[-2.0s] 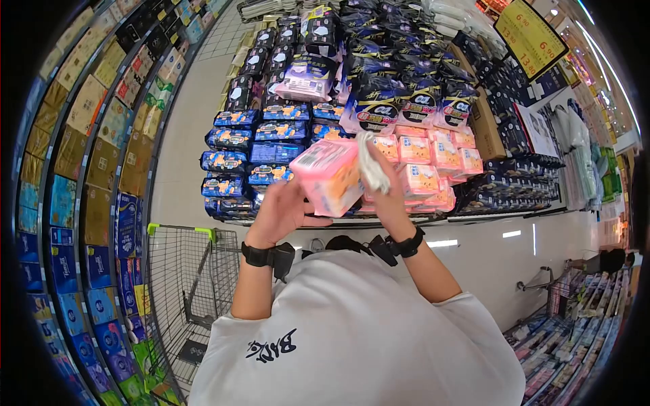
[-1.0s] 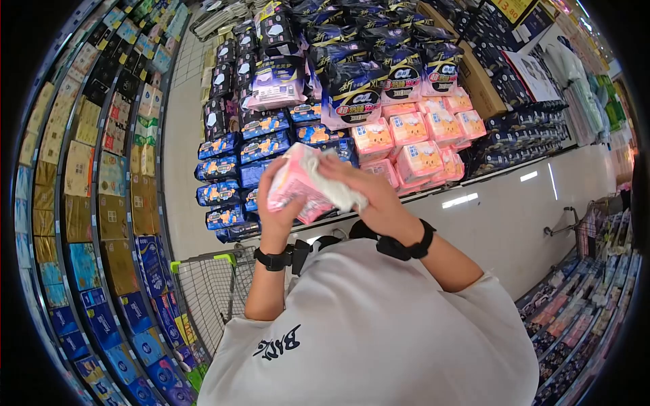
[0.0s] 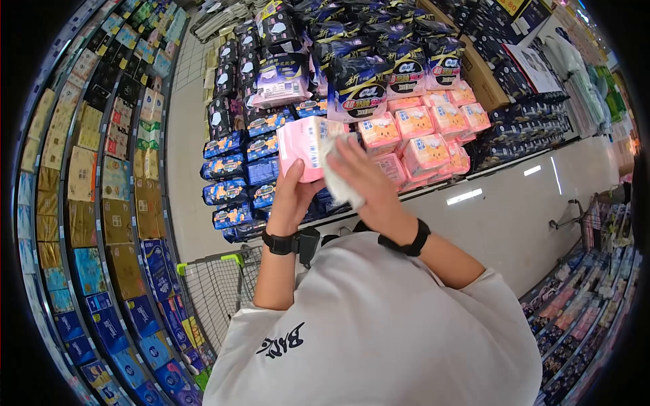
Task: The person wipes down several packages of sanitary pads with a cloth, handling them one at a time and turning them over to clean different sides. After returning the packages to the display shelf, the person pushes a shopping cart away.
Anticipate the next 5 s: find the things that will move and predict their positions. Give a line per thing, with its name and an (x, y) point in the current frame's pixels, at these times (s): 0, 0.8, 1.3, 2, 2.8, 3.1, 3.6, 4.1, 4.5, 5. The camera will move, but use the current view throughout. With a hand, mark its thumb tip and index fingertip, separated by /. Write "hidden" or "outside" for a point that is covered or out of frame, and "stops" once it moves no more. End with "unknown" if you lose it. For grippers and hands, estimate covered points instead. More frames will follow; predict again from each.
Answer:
white cloth: (339, 175) (354, 176) (347, 167) (345, 181) (330, 179) (341, 185) (402, 188) (429, 182) (425, 199) (428, 169)
pink sanitary pad pack: (310, 148) (314, 164) (339, 192) (297, 172) (324, 188) (332, 192) (347, 171) (383, 186) (388, 210) (391, 165)
left hand: (296, 161)/(305, 141) (305, 181)/(313, 150) (344, 224)/(322, 160) (292, 180)/(282, 153) (305, 177)/(333, 164) (312, 182)/(339, 171) (322, 181)/(341, 165) (361, 192)/(367, 173) (392, 214)/(385, 186) (393, 164)/(376, 148)
right hand: (352, 185)/(329, 156) (374, 187)/(346, 163) (359, 191)/(330, 175) (351, 200)/(323, 180) (351, 197)/(317, 176) (353, 204)/(326, 188) (400, 178)/(389, 165) (428, 187)/(417, 169) (417, 204)/(409, 180) (425, 183)/(427, 157)

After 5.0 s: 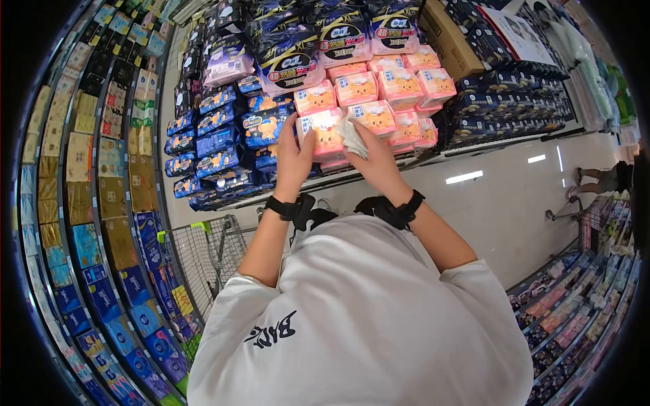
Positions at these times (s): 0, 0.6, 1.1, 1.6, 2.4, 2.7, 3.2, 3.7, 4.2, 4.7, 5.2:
white cloth: (352, 137) (338, 168) (352, 174) (423, 159) (419, 137) (425, 141) (457, 144) (503, 100) (483, 105) (490, 144) (501, 129)
pink sanitary pad pack: (405, 128) (405, 128) (405, 128) (405, 128) (405, 128) (405, 128) (428, 136) (426, 119) (421, 117) (424, 107) (441, 124)
left hand: (312, 132)/(298, 117) (321, 149)/(321, 131) (318, 148)/(321, 130) (395, 136)/(402, 121) (406, 160)/(387, 140) (401, 155)/(390, 143) (423, 144)/(410, 130) (413, 106)/(425, 107) (411, 106)/(435, 97) (421, 109)/(441, 104) (447, 109)/(453, 108)
right hand: (347, 152)/(353, 124) (345, 170)/(337, 157) (364, 179)/(352, 162) (431, 164)/(425, 151) (426, 136)/(416, 129) (431, 138)/(422, 135) (460, 142)/(451, 135) (500, 114)/(494, 97) (478, 126)/(479, 98) (489, 159)/(491, 140) (499, 147)/(502, 124)

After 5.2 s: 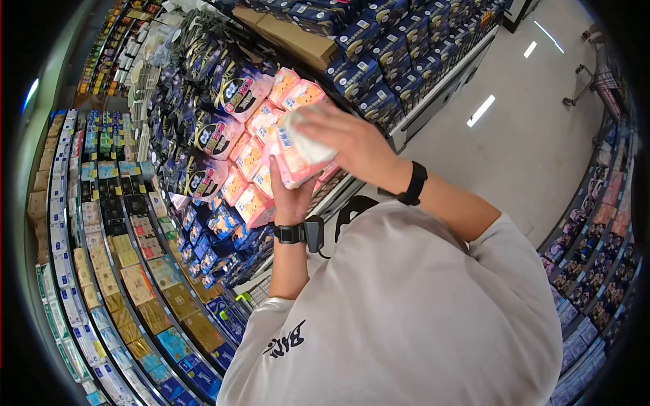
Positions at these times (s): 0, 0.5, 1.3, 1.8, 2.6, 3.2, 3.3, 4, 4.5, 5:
white cloth: (310, 136) (343, 124) (296, 184) (295, 159) (329, 123) (300, 142) (288, 167) (287, 169) (293, 158) (268, 197)
pink sanitary pad pack: (298, 155) (303, 144) (278, 157) (280, 165) (310, 159) (288, 159) (283, 165) (268, 170) (275, 176) (283, 194)
left hand: (270, 155)/(291, 137) (264, 149)/(274, 127) (253, 172)/(282, 142) (247, 178)/(273, 144) (273, 169)/(294, 139) (268, 165)/(283, 148) (263, 167)/(282, 148) (245, 178)/(266, 153) (289, 198)/(248, 157) (303, 206)/(274, 168)
right hand: (332, 148)/(299, 136) (335, 135)/(326, 113) (313, 197)/(281, 185) (317, 167)/(282, 160) (334, 134)/(325, 110) (324, 151)/(296, 126) (310, 179)/(275, 166) (303, 187)/(270, 183) (314, 172)/(275, 158) (294, 195)/(252, 189)

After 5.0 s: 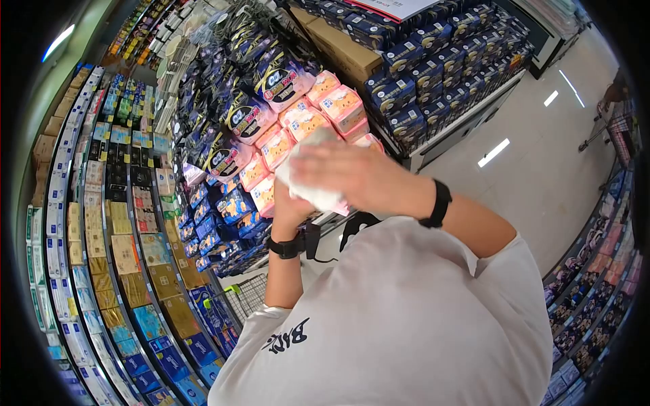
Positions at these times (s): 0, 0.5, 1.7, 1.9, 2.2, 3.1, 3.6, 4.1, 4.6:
white cloth: (311, 173) (324, 166) (227, 191) (203, 234) (186, 235) (187, 233) (186, 247) (211, 249) (248, 246)
pink sanitary pad pack: (313, 183) (317, 181) (250, 194) (230, 201) (209, 207) (229, 215) (203, 232) (209, 238) (246, 222)
left hand: (332, 196)/(309, 155) (320, 191)/(297, 152) (218, 204)/(237, 184) (204, 218)/(220, 198) (182, 221)/(196, 202) (198, 225)/(210, 212) (170, 247)/(181, 230) (178, 257)/(191, 241) (207, 228)/(224, 220)
right hand: (335, 177)/(299, 161) (345, 172)/(310, 171) (242, 203)/(216, 193) (215, 230)/(193, 225) (197, 233)/(180, 235) (197, 239)/(183, 239) (182, 246)/(182, 234) (211, 252)/(206, 242) (247, 246)/(244, 233)

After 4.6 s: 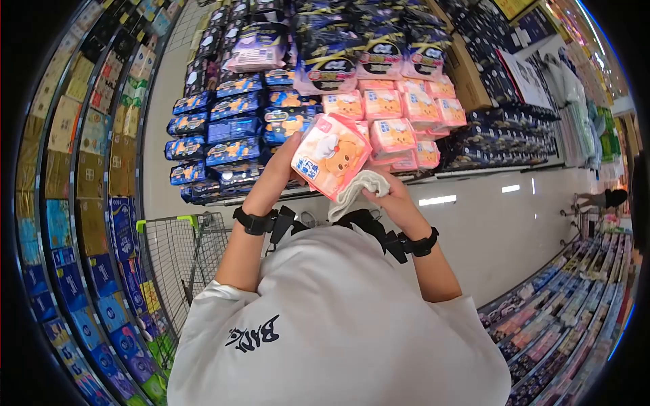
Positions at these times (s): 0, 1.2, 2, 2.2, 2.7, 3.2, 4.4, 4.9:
white cloth: (357, 191) (429, 168) (425, 165) (436, 161) (403, 148) (293, 154) (449, 158) (456, 174)
pink sanitary pad pack: (331, 155) (436, 142) (420, 145) stops
dark blue sanitary pad pack: (234, 152) (234, 152) (234, 152) (234, 152) (234, 152) (236, 153) (374, 158) (402, 134)
left hand: (295, 136)/(308, 138) (431, 163)/(437, 147) (411, 185)/(416, 152) (411, 181)/(416, 160) (283, 176)/(274, 160) (211, 170)/(205, 142) (374, 144)/(384, 145) (415, 125)/(427, 137)
right hand: (361, 191)/(355, 172) (433, 168)/(427, 158) (429, 164)/(423, 157) (442, 158)/(437, 151) (414, 140)/(403, 133) (300, 145)/(299, 140) (457, 162)/(449, 154) (463, 186)/(458, 164)

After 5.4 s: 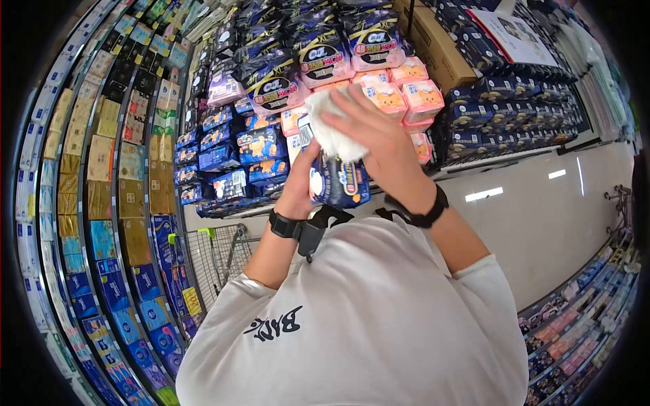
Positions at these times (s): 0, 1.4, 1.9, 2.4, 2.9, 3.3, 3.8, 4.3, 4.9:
white cloth: (333, 124) (308, 138) (304, 175) (339, 155) (335, 149) (285, 159) (282, 190) (262, 195) (295, 176)
dark blue sanitary pad pack: (337, 164) (307, 145) (294, 132) (286, 144) (300, 161) (295, 180) (260, 169) (285, 164) (272, 180)
left hand: (307, 138)/(329, 133) (278, 139)/(303, 122) (255, 136)/(294, 119) (250, 136)/(288, 117) (267, 159)/(291, 139) (258, 165)/(281, 147) (239, 174)/(256, 158) (266, 186)/(260, 167) (253, 178)/(254, 170)
right hand: (351, 146)/(322, 124) (320, 163)/(294, 144) (325, 182)/(298, 169) (351, 172)/(325, 162) (330, 164)/(322, 128) (312, 172)/(276, 149) (306, 186)/(269, 176) (285, 200)/(253, 186) (315, 185)/(278, 169)

